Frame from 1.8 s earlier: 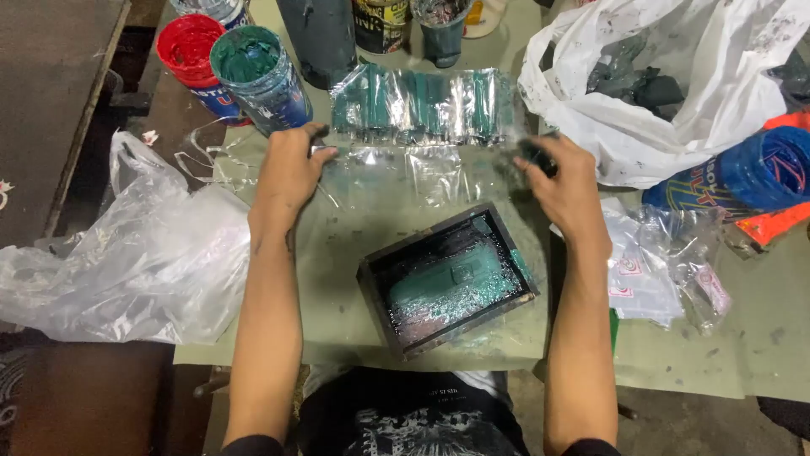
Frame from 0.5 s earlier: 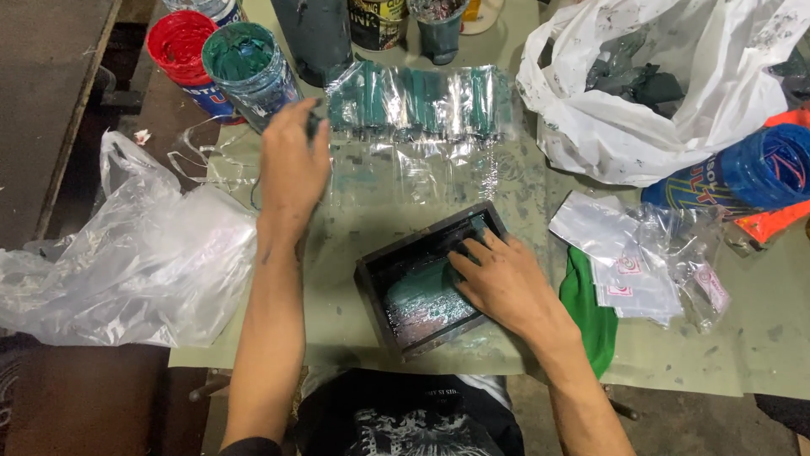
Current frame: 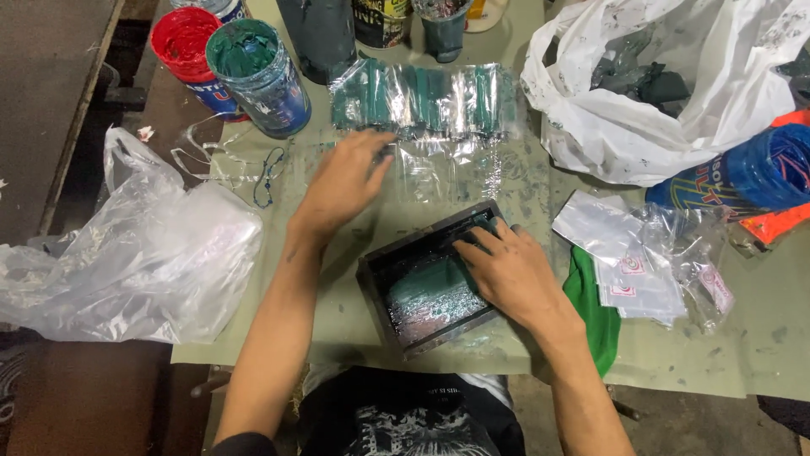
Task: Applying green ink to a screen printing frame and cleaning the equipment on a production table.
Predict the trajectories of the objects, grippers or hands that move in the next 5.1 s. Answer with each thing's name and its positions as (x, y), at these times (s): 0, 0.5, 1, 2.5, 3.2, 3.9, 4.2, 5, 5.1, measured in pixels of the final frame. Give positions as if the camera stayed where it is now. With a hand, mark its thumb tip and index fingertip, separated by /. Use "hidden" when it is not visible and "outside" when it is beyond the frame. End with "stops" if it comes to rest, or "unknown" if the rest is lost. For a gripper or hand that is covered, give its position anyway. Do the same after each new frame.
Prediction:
black wooden screen printing frame: (442, 277) (446, 276) (460, 268) (503, 157) (500, 187) (550, 178) (516, 200) (439, 159) (423, 139)
small ink-covered squeegee: (466, 243) (486, 232) (502, 236) (555, 125) (546, 135) (602, 124) (556, 131) (604, 95) (604, 91)
clear plastic sheet: (415, 170) (415, 170) (415, 170) (379, 188) (382, 183) (358, 177) (342, 184) stops
left hand: (392, 159)/(395, 143) (438, 243)/(432, 229) (452, 242)/(435, 223) (338, 190)/(308, 136) (369, 121)/(369, 114) (454, 217)/(457, 210) (422, 138)/(437, 126) (387, 138)/(384, 128) (364, 125)/(342, 160)
right hand: (474, 265)/(457, 250) (492, 251)/(491, 220) (508, 240)/(506, 222) (565, 121)/(571, 115) (546, 136)/(554, 120) (607, 120)/(609, 108) (555, 138)/(557, 122) (618, 92)/(622, 80) (625, 85)/(633, 82)

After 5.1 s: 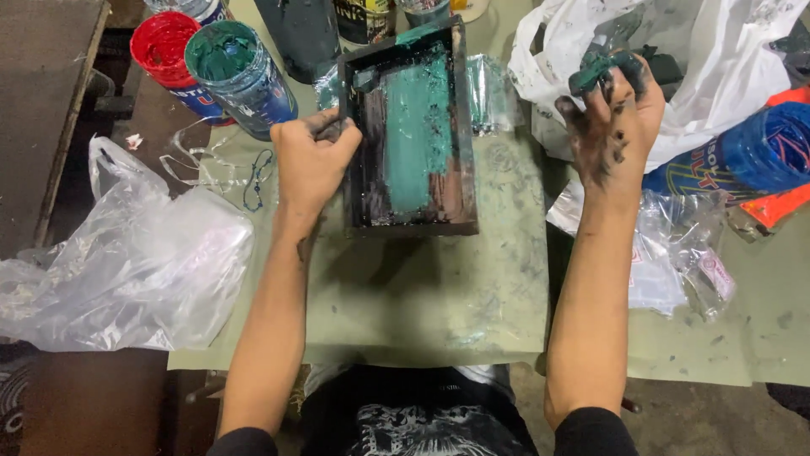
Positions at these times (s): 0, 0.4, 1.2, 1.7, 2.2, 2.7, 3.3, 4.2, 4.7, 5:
black wooden screen printing frame: (408, 133) (470, 185) (464, 191) stops
small ink-covered squeegee: (592, 76) (551, 92) (508, 110) (505, 116) (509, 116) (509, 116) (509, 115) (485, 138) (479, 146) (463, 141)
clear plastic sheet: (329, 182) (329, 182) (329, 182) (329, 182) (329, 182) (356, 186) (358, 184) (323, 185) stops
left hand: (348, 121)/(326, 158) (426, 169)/(416, 184) (425, 178)/(411, 191) (426, 179)/(409, 171) (423, 167)/(408, 164) (314, 165)/(294, 149) (304, 168)/(293, 154) (414, 144)/(401, 126) (443, 156)/(439, 120) (440, 155)/(438, 120)
right hand: (613, 69)/(622, 65) (552, 84)/(556, 81) (510, 108)/(506, 110) (499, 118)/(498, 113) (502, 120)/(500, 113) (499, 122)/(496, 113) (499, 122)/(498, 114) (486, 152)/(482, 132) (481, 159)/(478, 141) (470, 150)/(464, 133)

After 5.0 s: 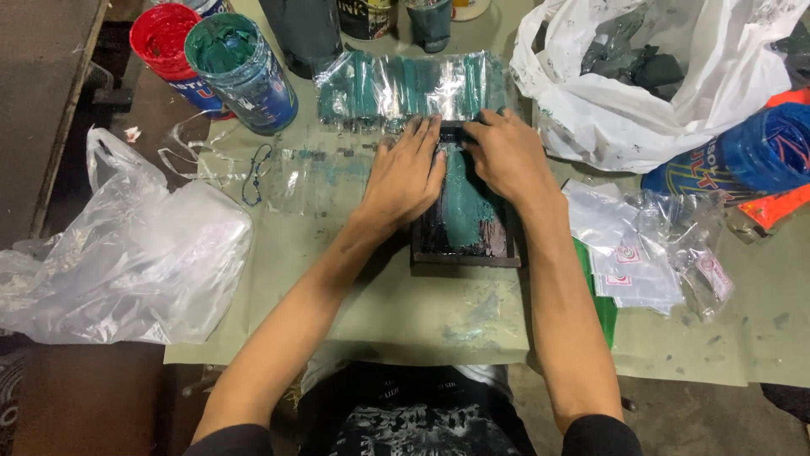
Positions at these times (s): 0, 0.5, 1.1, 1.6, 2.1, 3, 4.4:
small ink-covered squeegee: (466, 139) (465, 169) (464, 202) (463, 189) (462, 176) (463, 144) (490, 180)
left hand: (443, 153)/(441, 118) (439, 152)/(442, 123) (440, 152)/(443, 123) (438, 150)/(441, 119) (440, 153)/(441, 122) (437, 152)/(440, 120) (434, 140)/(426, 96)
right hand: (472, 148)/(467, 131) (466, 146)/(464, 152) (477, 215)/(459, 213) (464, 143)/(459, 147) (469, 186)/(462, 194) (466, 158)/(467, 169) (501, 169)/(513, 159)

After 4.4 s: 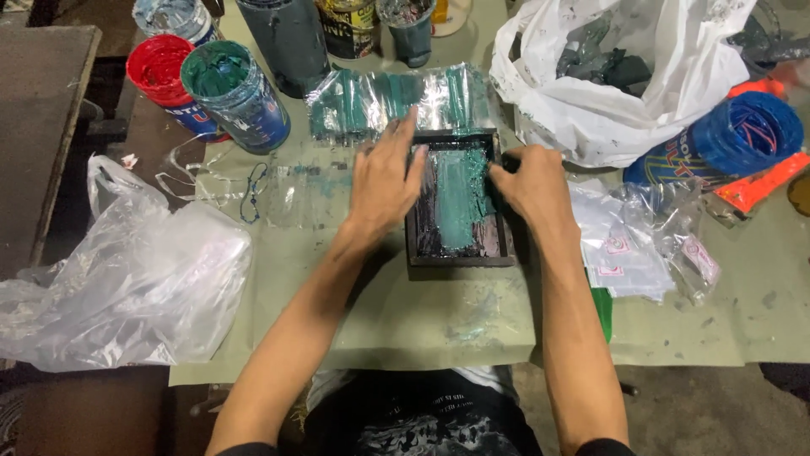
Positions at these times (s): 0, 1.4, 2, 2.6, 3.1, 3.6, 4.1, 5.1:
black wooden screen printing frame: (458, 199) (521, 103) (541, 109) (463, 176) (441, 167) (433, 170) (434, 163) (479, 109)
small ink-covered squeegee: (478, 185) (548, 117) (572, 124) (494, 186) (476, 177) (474, 189) (498, 134) (602, 28)
clear plastic sheet: (319, 194) (377, 197) (378, 194) (316, 192) stops
left hand: (423, 149)/(412, 108) (398, 195)/(393, 193) (453, 210)/(438, 168) (418, 155)/(395, 117) (392, 150)/(377, 117) (390, 150)/(373, 118) (383, 144)/(365, 119) (416, 65)/(408, 19)
right hand: (488, 174)/(499, 164) (567, 70)/(602, 88) (593, 73)/(634, 88) (513, 137)/(511, 129) (494, 189)/(479, 168) (481, 205)/(475, 171) (491, 147)/(503, 124) (603, 13)/outside

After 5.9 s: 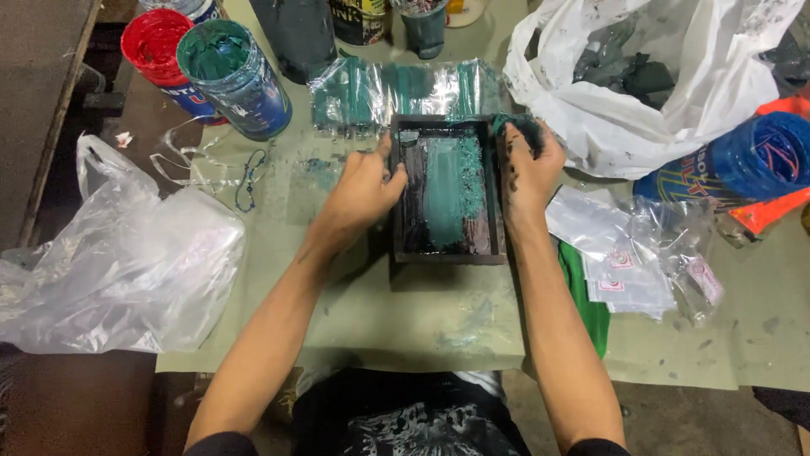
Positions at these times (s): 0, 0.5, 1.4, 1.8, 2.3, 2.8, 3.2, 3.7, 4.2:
small ink-covered squeegee: (513, 127) (509, 132) (502, 128) (494, 131) (485, 137) (457, 139) (444, 140) (436, 144) (435, 160)
left hand: (403, 175)/(382, 142) (396, 175)/(379, 142) (399, 180)/(381, 151) (399, 176)/(379, 157) (391, 152)/(376, 142) (386, 160)/(380, 146) (420, 151)/(405, 114) (418, 153)/(414, 118) (416, 152)/(415, 118)
right hand: (509, 125)/(509, 122) (506, 128)/(505, 124) (501, 129)/(502, 126) (482, 135)/(485, 128) (471, 145)/(473, 137) (448, 144)/(449, 130) (448, 143)/(439, 134) (444, 147)/(438, 149) (444, 169)/(437, 166)

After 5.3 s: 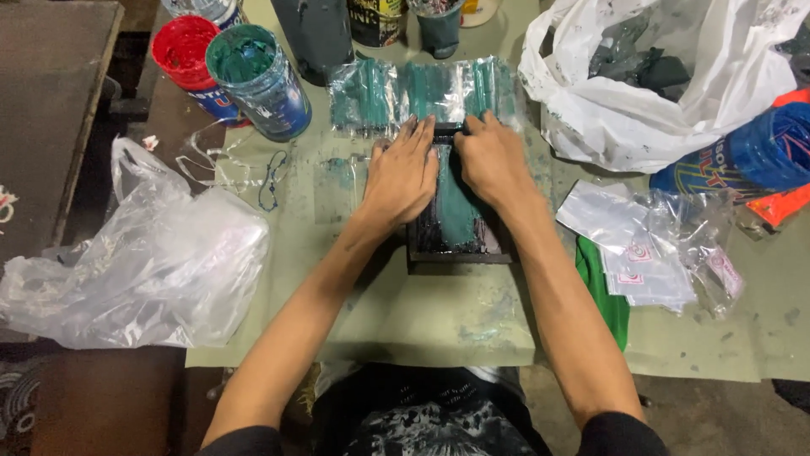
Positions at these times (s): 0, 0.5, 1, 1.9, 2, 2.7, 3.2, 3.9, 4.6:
black wooden screen printing frame: (459, 195) (457, 198) (456, 196) (456, 195) (456, 195) (456, 195) (458, 198) (463, 194) (541, 158)
small ink-covered squeegee: hidden (455, 200) (443, 151) (456, 152) (457, 160) (473, 177) (478, 166) (486, 171) (569, 138)
clear plastic sheet: (340, 189) (340, 189) (340, 189) (340, 189) (340, 189) (340, 189) (340, 189) (379, 190) (413, 193)
left hand: (432, 152)/(435, 120) (432, 153)/(433, 123) (430, 149)/(419, 105) (431, 151)/(420, 106) (431, 151)/(420, 107) (433, 154)/(424, 109) (439, 154)/(429, 104) (404, 141)/(397, 148) (404, 142)/(401, 165)
right hand: (461, 146)/(463, 147) (468, 216)/(453, 212) (453, 160)/(435, 160) (467, 167)/(449, 162) (466, 175)/(451, 173) (481, 184)/(470, 174) (484, 173)/(481, 161) (500, 170)/(521, 189) (597, 137)/(625, 158)

